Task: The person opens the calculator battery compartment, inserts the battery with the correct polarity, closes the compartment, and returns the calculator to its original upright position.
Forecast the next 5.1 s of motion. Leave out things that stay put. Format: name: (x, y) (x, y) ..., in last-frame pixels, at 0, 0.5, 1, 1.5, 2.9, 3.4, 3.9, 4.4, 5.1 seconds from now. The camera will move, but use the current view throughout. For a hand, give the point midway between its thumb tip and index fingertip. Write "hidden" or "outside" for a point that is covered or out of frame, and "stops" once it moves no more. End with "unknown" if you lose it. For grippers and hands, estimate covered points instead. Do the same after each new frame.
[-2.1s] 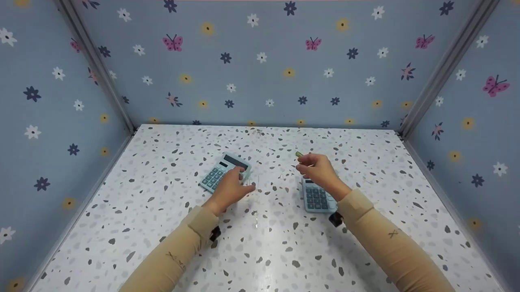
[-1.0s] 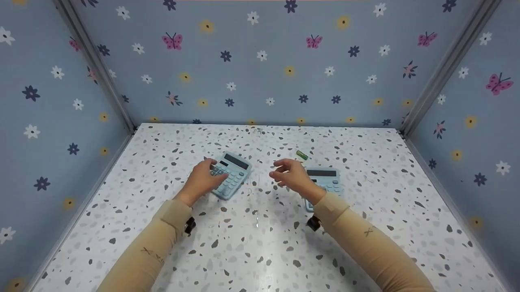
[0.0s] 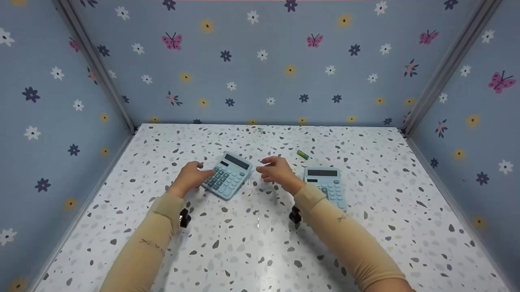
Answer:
light blue calculator: (227, 175) (227, 175) (227, 176) (227, 176) (238, 168) (242, 166) (248, 164) (257, 167) (266, 172)
left hand: (202, 165) (201, 168) (203, 170) (204, 171) (215, 166) (218, 166) (224, 164) (232, 165) (242, 171)
right hand: (254, 162) (247, 161) (243, 162) (241, 163) (253, 155) (257, 153) (264, 151) (274, 152) (283, 158)

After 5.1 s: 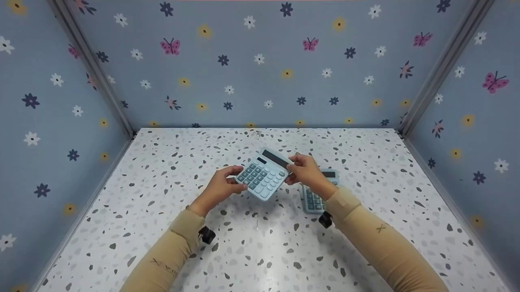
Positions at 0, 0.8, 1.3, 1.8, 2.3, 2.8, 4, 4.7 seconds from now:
light blue calculator: (264, 174) (273, 181) (277, 183) (277, 184) (279, 181) (273, 178) (276, 184) (276, 186)
left hand: (241, 173) (252, 184) (256, 190) (258, 193) (257, 186) (253, 177) (254, 174) (255, 173)
right hand: (282, 160) (290, 166) (291, 169) (291, 170) (292, 164) (292, 165) stops

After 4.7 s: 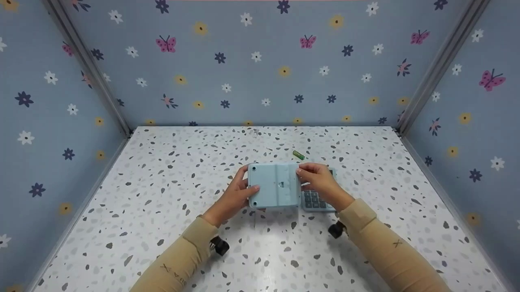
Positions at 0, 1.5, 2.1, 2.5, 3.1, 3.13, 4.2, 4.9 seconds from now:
right hand: (290, 166) (289, 163) (281, 168) (277, 171) stops

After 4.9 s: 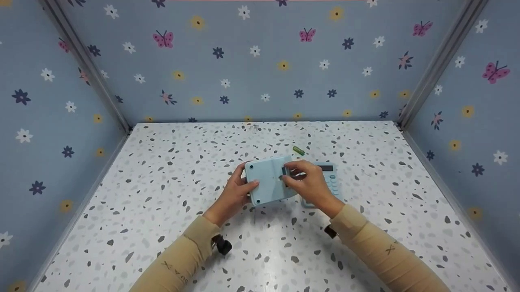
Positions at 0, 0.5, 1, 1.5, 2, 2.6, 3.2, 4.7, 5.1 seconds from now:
light blue calculator: (271, 181) (269, 181) (268, 180) (265, 180) (260, 179) (257, 176) stops
light blue battery cover: (288, 174) (284, 174) (283, 175) (284, 174) (285, 176) (286, 186) (282, 200) (280, 224) (279, 225)
left hand: (252, 167) (250, 168) (249, 167) (246, 167) (240, 165) (236, 163) stops
right hand: (277, 168) (275, 171) (276, 172) (277, 168) (278, 172) (276, 184) (275, 198) (275, 222) (275, 221)

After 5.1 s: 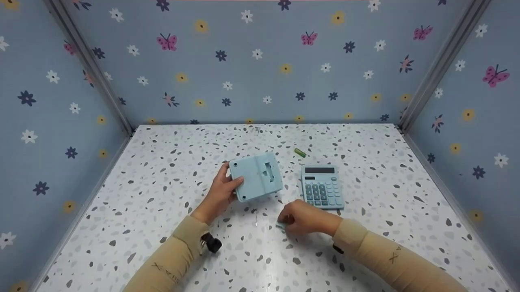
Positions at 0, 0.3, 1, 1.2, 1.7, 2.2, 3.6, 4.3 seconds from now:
right hand: (277, 223) (277, 223) (277, 223) (278, 220) (279, 206) (279, 196) (289, 155) (293, 141)

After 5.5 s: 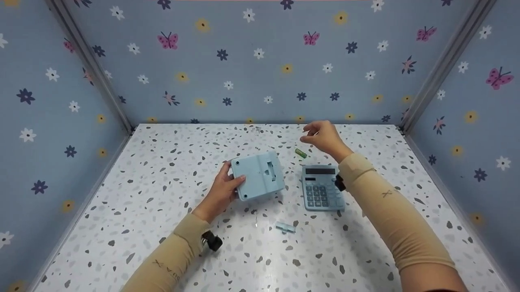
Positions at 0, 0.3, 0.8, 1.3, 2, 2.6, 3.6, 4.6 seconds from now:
green battery: (301, 153) (301, 153) (301, 153) (301, 153) (301, 153) (300, 153) (297, 149) (300, 138)
right hand: (296, 132) (297, 132) (295, 137) (296, 141) (296, 147) (295, 152) (292, 149) (294, 139)

